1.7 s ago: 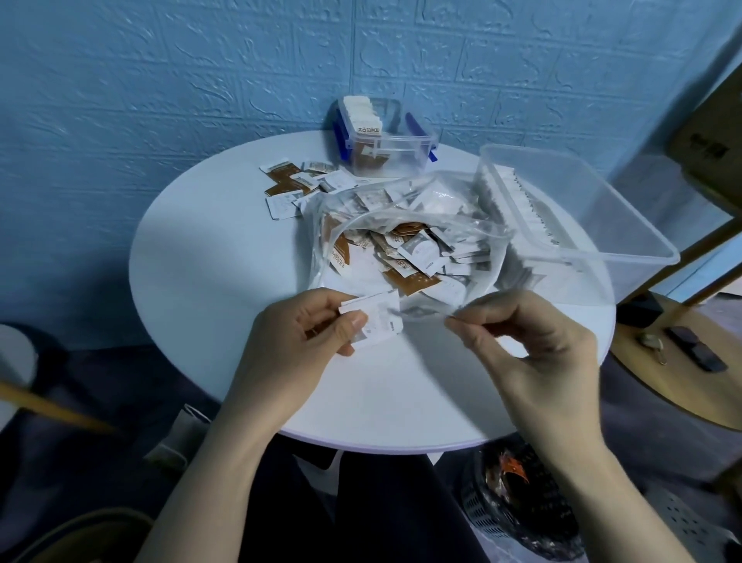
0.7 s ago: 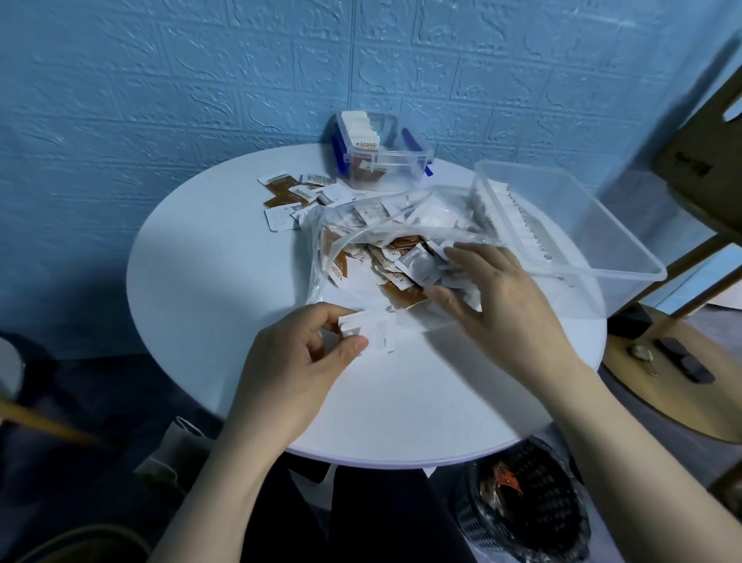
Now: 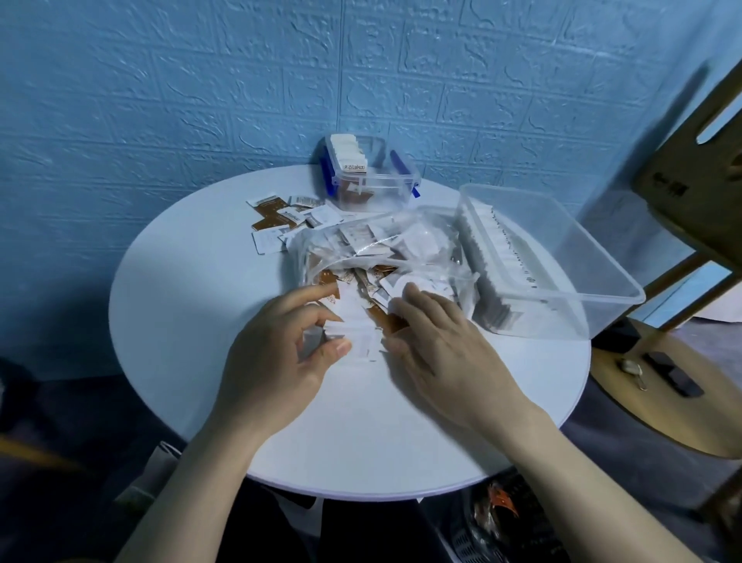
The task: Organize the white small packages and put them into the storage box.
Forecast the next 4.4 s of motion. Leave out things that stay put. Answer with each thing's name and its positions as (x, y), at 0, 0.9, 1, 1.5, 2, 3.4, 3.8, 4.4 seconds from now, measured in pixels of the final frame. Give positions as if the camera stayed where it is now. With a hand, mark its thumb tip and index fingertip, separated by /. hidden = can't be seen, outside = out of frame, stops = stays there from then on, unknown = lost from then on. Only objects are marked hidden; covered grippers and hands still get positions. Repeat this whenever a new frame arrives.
stack of white packets: (351, 341) (354, 364) (348, 371) (336, 354) (333, 354) (336, 355) (342, 359) (343, 354)
left hand: (346, 341)/(342, 336) (344, 367)/(344, 343) (341, 375)/(335, 351) (338, 366)/(336, 342) (344, 383)/(337, 344) (345, 377)/(340, 340) (342, 384)/(340, 336) (338, 369)/(332, 339)
right hand: (388, 337)/(394, 316) (378, 351)/(388, 301) (385, 360)/(405, 295) (412, 359)/(416, 320) (387, 374)/(415, 378) (421, 350)/(434, 349) (358, 370)/(378, 367) (340, 378)/(366, 371)

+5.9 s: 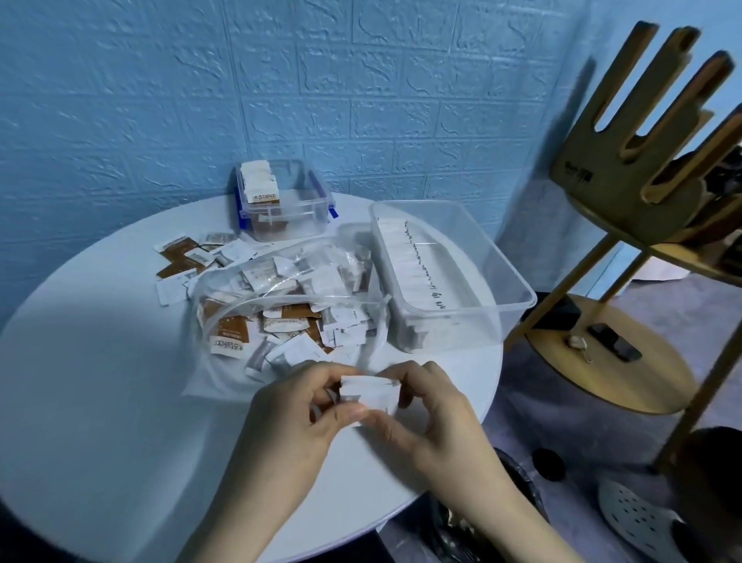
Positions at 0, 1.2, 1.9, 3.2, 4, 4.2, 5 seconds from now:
stack of white packets: (370, 395) (460, 247) (429, 238) stops
stack of white packets: hidden hidden hidden hidden (296, 359) (296, 359) (248, 393)
left hand: (364, 409)/(367, 384) (434, 306)/(414, 256) (416, 312)/(423, 314) (420, 315)/(426, 313) (265, 360)/(271, 348) (267, 387)/(271, 380) (253, 396)/(235, 391)
right hand: (363, 415)/(373, 392) (456, 264)/(459, 244) (427, 229)/(430, 222) (456, 242)/(425, 237) (339, 387)/(329, 355) (301, 364)/(304, 331) (274, 389)/(269, 388)

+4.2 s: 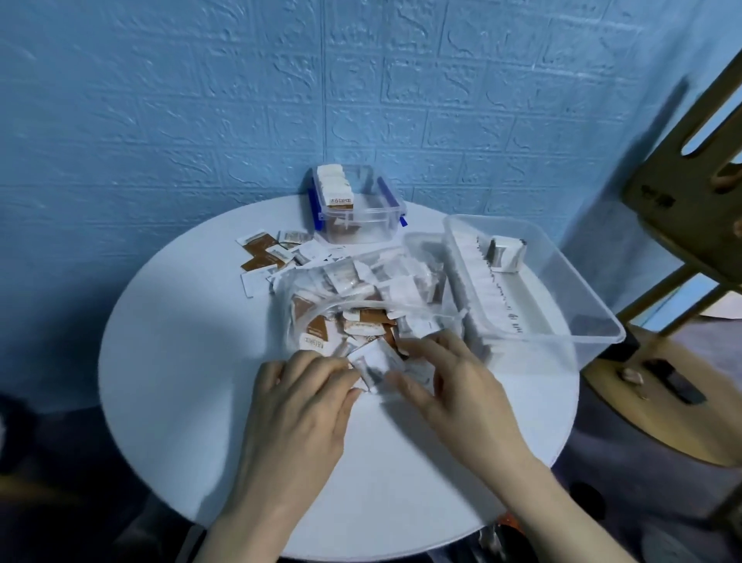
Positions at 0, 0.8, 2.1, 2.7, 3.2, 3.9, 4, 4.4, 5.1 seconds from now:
stack of white packets: (376, 364) (338, 391) (334, 413) (358, 385) (343, 371) (317, 414) (322, 414) (322, 410) (308, 400)
left hand: (355, 387)/(354, 380) (344, 394)/(330, 388) (316, 393)/(347, 378) (340, 382)/(336, 374) (326, 360)/(326, 356) (292, 404)/(303, 388) (299, 405)/(309, 381) (323, 429)/(318, 381) (307, 414)/(305, 370)
right hand: (388, 369)/(389, 337) (362, 390)/(357, 388) (375, 413)/(385, 402) (392, 359)/(398, 338) (359, 380)/(370, 330) (383, 399)/(400, 355) (371, 408)/(397, 353) (366, 411)/(391, 379) (374, 402)/(392, 394)

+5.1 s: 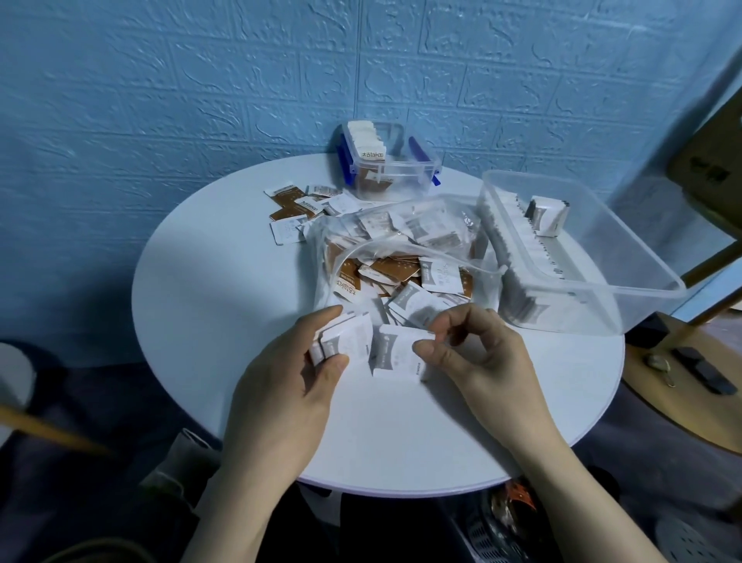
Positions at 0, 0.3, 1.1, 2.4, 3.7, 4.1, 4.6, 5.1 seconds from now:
stack of white packets: (343, 340) (372, 361) (363, 353) (367, 355) (366, 346) (376, 347) (398, 347) (402, 354)
left hand: (341, 354)/(341, 309) (372, 375)/(376, 327) (358, 372)/(367, 327) (364, 369)/(362, 335) (357, 361)/(360, 326) (388, 369)/(369, 322) (393, 375)/(387, 332) (392, 376)/(390, 335)
right hand: (413, 344)/(432, 336) (405, 355)/(426, 352) (412, 323)/(440, 296) (433, 310)/(441, 305) (397, 368)/(418, 365) (394, 366)/(415, 345) (393, 365)/(400, 341) (400, 364)/(416, 353)

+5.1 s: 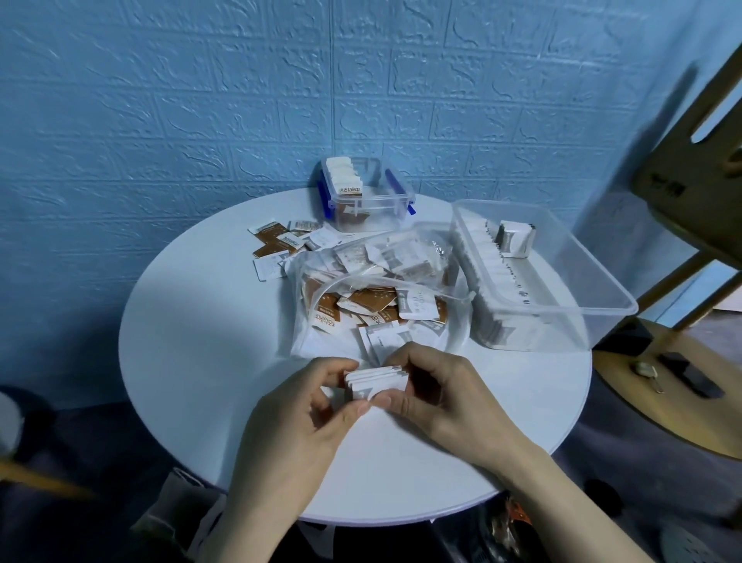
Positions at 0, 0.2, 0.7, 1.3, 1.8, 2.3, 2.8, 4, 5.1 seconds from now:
stack of white packets: (376, 383) (377, 382) (396, 375) (567, 235) (514, 242) (517, 246) (521, 236) (515, 233) (515, 233)
stack of white packets: hidden hidden hidden hidden hidden hidden hidden (398, 336) (353, 377)
left hand: (368, 404)/(362, 366) (372, 400)/(364, 362) (377, 405)/(396, 358) (526, 295)/(502, 247) (511, 310)/(505, 281) (509, 313)/(504, 281) (510, 305)/(510, 270) (373, 367)/(374, 363) (352, 386)/(338, 365)
right hand: (374, 393)/(389, 381) (373, 391)/(389, 381) (399, 391)/(403, 369) (557, 252)/(567, 230) (520, 238)/(520, 230) (521, 243)/(521, 222) (522, 242)/(524, 215) (400, 348)/(414, 339) (375, 352)/(393, 309)

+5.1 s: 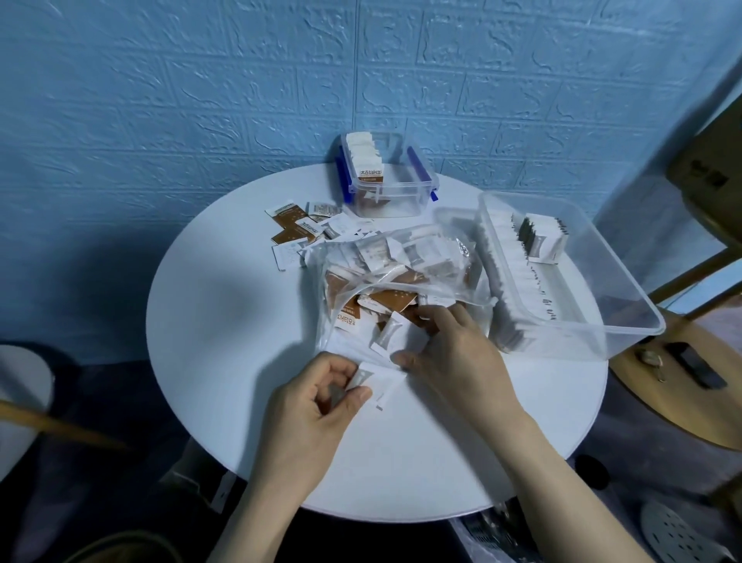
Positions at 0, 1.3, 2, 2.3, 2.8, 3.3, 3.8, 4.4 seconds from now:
stack of white packets: (376, 383) (381, 391) (381, 392) (383, 391) (384, 346) (378, 330) (385, 370) (406, 401)
left hand: (373, 391)/(361, 372) (378, 401)/(383, 392) (382, 396)/(381, 379) (384, 401)/(380, 359) (379, 349)/(362, 345) (370, 337)/(360, 331) (385, 368)/(378, 357) (406, 416)/(399, 380)
right hand: (395, 353)/(414, 310) (425, 341)/(446, 312) (457, 354)/(455, 355) (440, 378)/(437, 387) (444, 349)/(432, 345) (416, 324)/(418, 301) (441, 359)/(468, 351) (432, 391)/(402, 385)

